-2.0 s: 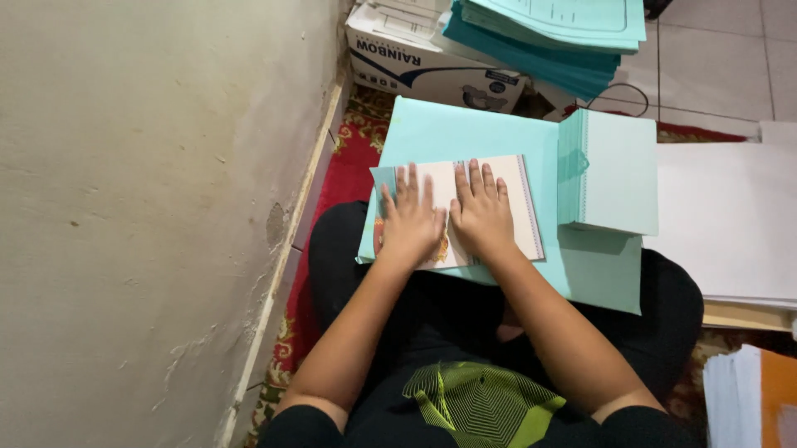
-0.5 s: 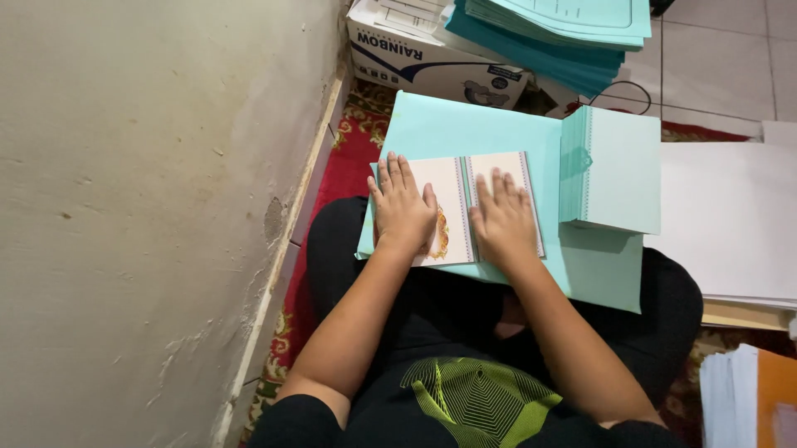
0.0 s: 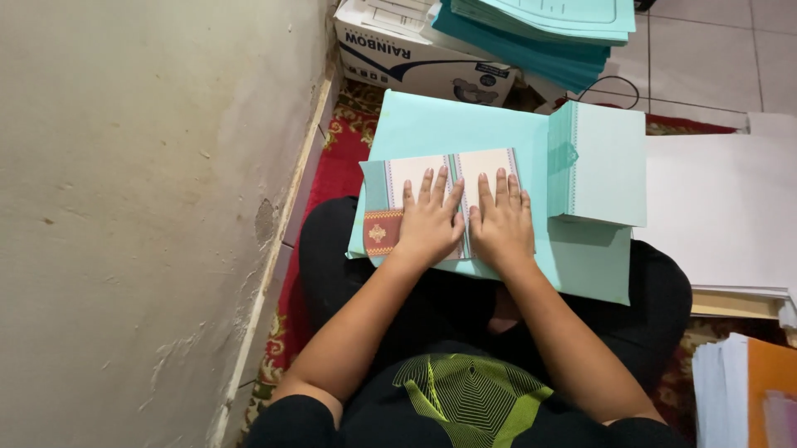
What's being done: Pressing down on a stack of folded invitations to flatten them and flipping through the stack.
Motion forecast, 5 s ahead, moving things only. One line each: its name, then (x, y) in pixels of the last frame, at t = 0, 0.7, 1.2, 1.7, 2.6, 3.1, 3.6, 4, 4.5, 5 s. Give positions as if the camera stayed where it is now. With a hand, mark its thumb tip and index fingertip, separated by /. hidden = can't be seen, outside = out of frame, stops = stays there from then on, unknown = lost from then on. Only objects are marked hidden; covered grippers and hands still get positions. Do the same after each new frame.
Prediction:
teal invitation with red band: (604, 164) (604, 164) (604, 164) (604, 164) (579, 171) (471, 186) (449, 205) (441, 199) (458, 207) (452, 208)
left hand: (461, 213)/(460, 180) (470, 227)/(464, 195) (470, 215)/(456, 182) (469, 233)/(443, 191) (476, 232)/(447, 187) (434, 216)/(445, 218) (441, 225)/(452, 214) (431, 223)/(420, 236) (399, 222)/(396, 199) (385, 227)/(397, 218)
right hand: (472, 208)/(483, 179) (476, 209)/(483, 179) (476, 209)/(485, 179) (491, 216)/(489, 201) (618, 188)/(609, 193) (492, 227)/(529, 182) (438, 267)/(457, 197) (428, 271)/(412, 238) (524, 233)/(508, 204) (486, 240)/(499, 219)

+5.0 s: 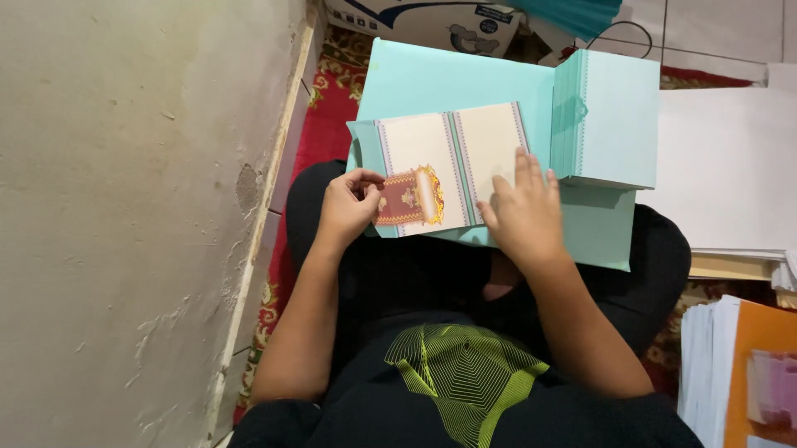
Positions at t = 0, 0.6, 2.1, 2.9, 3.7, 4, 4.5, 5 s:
left hand: (374, 193)/(387, 182) (367, 193)/(378, 179) (418, 244)/(390, 179) (416, 240)/(392, 181) (429, 183)/(406, 149) (433, 174)/(406, 142) (432, 165)/(400, 132) (432, 155)/(395, 124)
right hand: (482, 205)/(496, 182) (450, 195)/(455, 160) (440, 240)/(451, 166) (439, 237)/(445, 174) (438, 173)/(439, 139) (435, 162)/(441, 129) (437, 154)/(442, 119) (442, 188)/(448, 151)

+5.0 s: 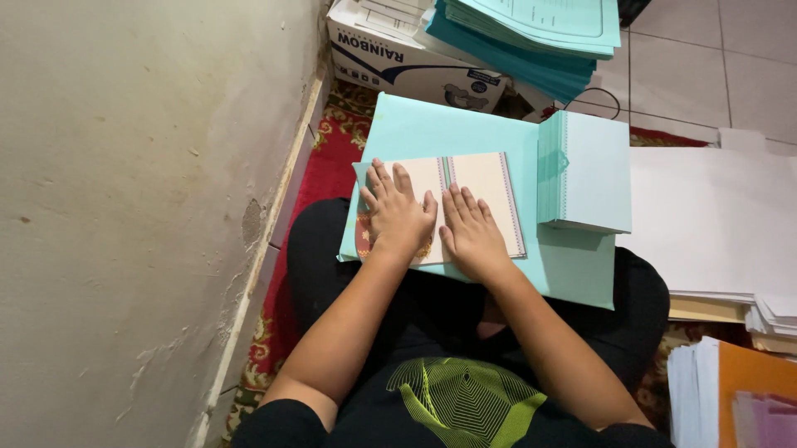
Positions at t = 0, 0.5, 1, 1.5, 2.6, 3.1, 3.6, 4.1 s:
left hand: (430, 197)/(397, 169) (429, 198)/(396, 169) (428, 198)/(396, 169) (428, 196)/(397, 168) (427, 198)/(395, 170) (436, 243)/(431, 210) (417, 195)/(395, 165) (418, 195)/(392, 164)
right hand: (439, 227)/(444, 194) (436, 206)/(440, 175) (433, 193)/(439, 162) (439, 227)/(443, 194) (439, 197)/(439, 169) (446, 209)/(441, 178) (445, 207)/(440, 177) (434, 209)/(439, 177)

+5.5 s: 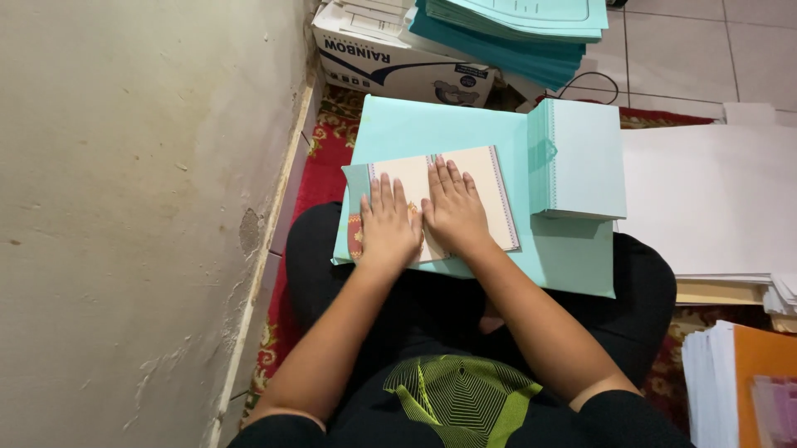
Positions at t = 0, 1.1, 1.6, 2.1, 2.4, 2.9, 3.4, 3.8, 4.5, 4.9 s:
left hand: (421, 209)/(396, 181) (413, 191)/(392, 157) (416, 192)/(395, 165) (414, 192)/(388, 162) (414, 191)/(388, 162) (415, 192)/(388, 163) (437, 212)/(427, 182) (434, 215)/(415, 184) (449, 229)/(424, 185) (452, 231)/(423, 185)
right hand: (423, 200)/(431, 167) (433, 269)/(434, 213) (425, 233)/(429, 194) (423, 207)/(429, 175) (427, 226)/(434, 191) (425, 208)/(429, 174) (441, 234)/(444, 198) (443, 236)/(445, 199) (451, 235)/(443, 204) (541, 192)/(556, 174)

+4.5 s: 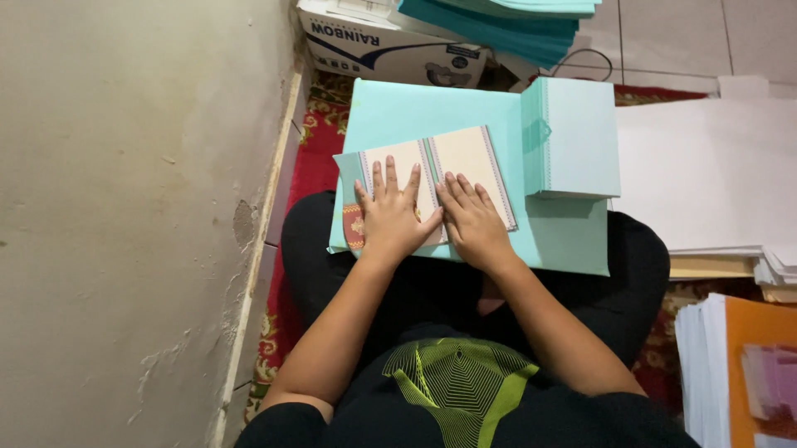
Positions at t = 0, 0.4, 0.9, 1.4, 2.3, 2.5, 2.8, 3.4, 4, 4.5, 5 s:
stack of opened cream and teal invitations: (425, 190) (425, 190) (425, 190) (425, 190) (425, 190) (410, 185) (409, 189) (411, 207) (358, 212) (379, 192) (374, 197)
teal invitation with red band: (425, 189) (425, 189) (425, 189) (425, 189) (425, 189) (410, 184) (409, 187) (412, 202) (360, 203) hidden hidden
teal invitation with gold ornament: (578, 137) (578, 137) (566, 133) (476, 138) (400, 176) (346, 182) (325, 185) (336, 195) (430, 211) (380, 193) (369, 200)
left hand: (444, 211)/(417, 167) (446, 212)/(416, 167) (442, 210)/(414, 169) (412, 190)/(372, 155) (354, 199)/(345, 191) (316, 206)/(302, 197) (296, 202)/(278, 188) (310, 211)/(294, 198) (430, 276)/(431, 290) (380, 254)/(366, 243) (332, 228)/(309, 206)
right hand: (445, 217)/(436, 187) (535, 170)/(549, 151) (572, 165)/(569, 147) (582, 170)/(576, 164) (482, 181)/(517, 148) (445, 212)/(446, 180) (416, 199)/(420, 143) (440, 196)/(471, 183) (464, 165)/(478, 138) (423, 183)/(444, 151) (435, 169)/(454, 145)

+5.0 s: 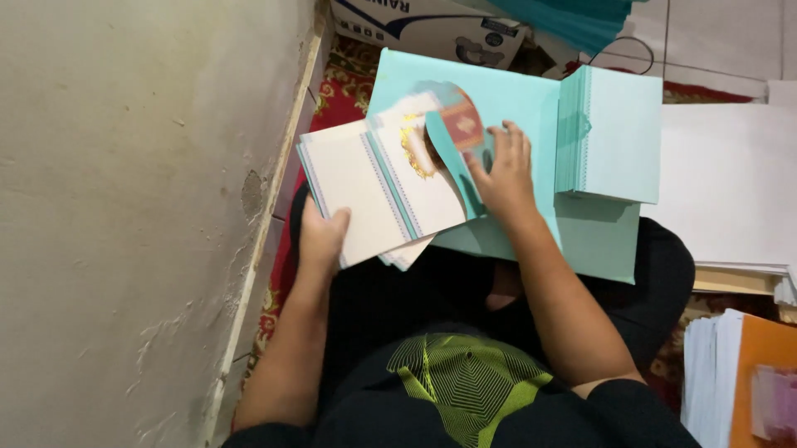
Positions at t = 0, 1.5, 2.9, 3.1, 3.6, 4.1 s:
stack of opened cream and teal invitations: (396, 180) (445, 175) (449, 155) (449, 156) (445, 160) (445, 171)
teal invitation with gold ornament: (390, 183) (441, 168) (440, 158) (439, 156) (435, 161) (435, 172)
left hand: (349, 210)/(326, 183) (364, 194)/(349, 173) (393, 178)/(372, 167) (394, 187)/(361, 169) (385, 170)/(373, 176) (393, 165)/(375, 164)
right hand: (464, 156)/(487, 132) (514, 210)/(553, 148) (511, 148)/(556, 104) (512, 165)/(510, 183) (519, 157)/(520, 142) (452, 188)/(455, 162)

